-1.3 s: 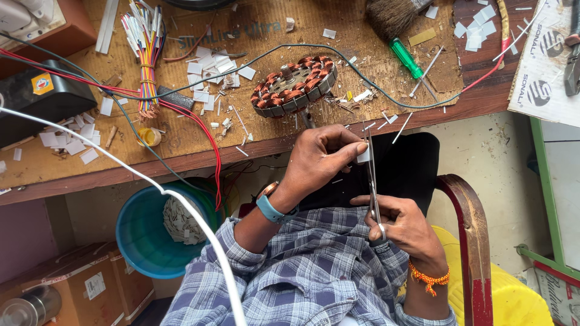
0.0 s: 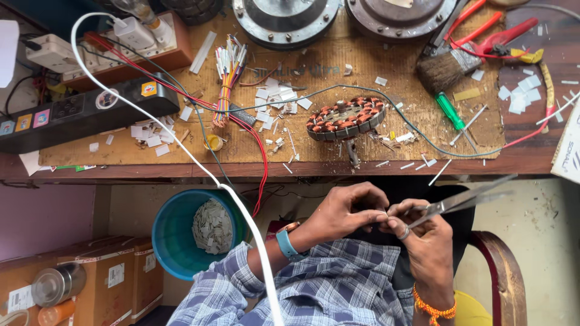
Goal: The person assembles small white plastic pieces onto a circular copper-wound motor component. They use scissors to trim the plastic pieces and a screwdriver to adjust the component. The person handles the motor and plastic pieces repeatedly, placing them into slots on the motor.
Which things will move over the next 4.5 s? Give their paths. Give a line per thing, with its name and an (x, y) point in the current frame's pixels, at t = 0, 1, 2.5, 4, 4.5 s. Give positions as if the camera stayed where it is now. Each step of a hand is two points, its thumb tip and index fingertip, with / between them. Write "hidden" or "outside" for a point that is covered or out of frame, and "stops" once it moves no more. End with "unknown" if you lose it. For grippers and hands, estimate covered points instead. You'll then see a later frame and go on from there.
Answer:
metal scissors: (439, 207) (420, 200) (396, 210) (399, 216) (399, 216)
small white plastic piece: (385, 216) (387, 201) (391, 182) (399, 179) (400, 177)
left hand: (382, 217)/(382, 205) (380, 199)/(385, 189) (392, 173)/(391, 172) (391, 174)/(395, 174) (392, 174)/(396, 173)
right hand: (390, 220)/(397, 209) (385, 219)/(387, 193) (382, 262)/(376, 232) (376, 269)/(377, 240) (378, 269)/(378, 242)

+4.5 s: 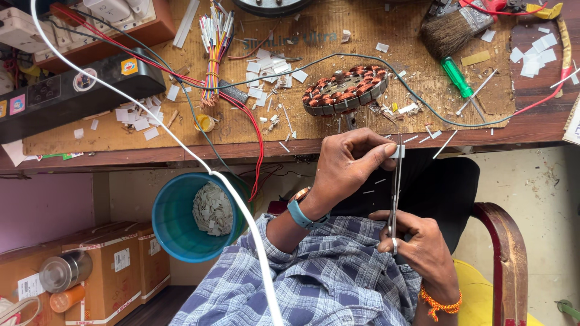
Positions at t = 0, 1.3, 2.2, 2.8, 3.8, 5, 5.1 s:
metal scissors: (396, 192) (478, 84) (480, 95) stops
small white plastic piece: (397, 151) (364, 191) (370, 188) (371, 180) (368, 166) (364, 182) (367, 178)
left hand: (389, 148)/(393, 147) (355, 189)/(360, 185) (365, 185)/(368, 184) (365, 177)/(368, 176) (366, 181)/(361, 173) (359, 186)/(358, 181) (359, 185)/(360, 180)
right hand: (375, 246)/(375, 219) (493, 112)/(499, 98) (373, 192)/(378, 188) (372, 186)/(378, 178) (371, 165)/(367, 164) (364, 183)/(372, 180) (365, 182)/(373, 180)

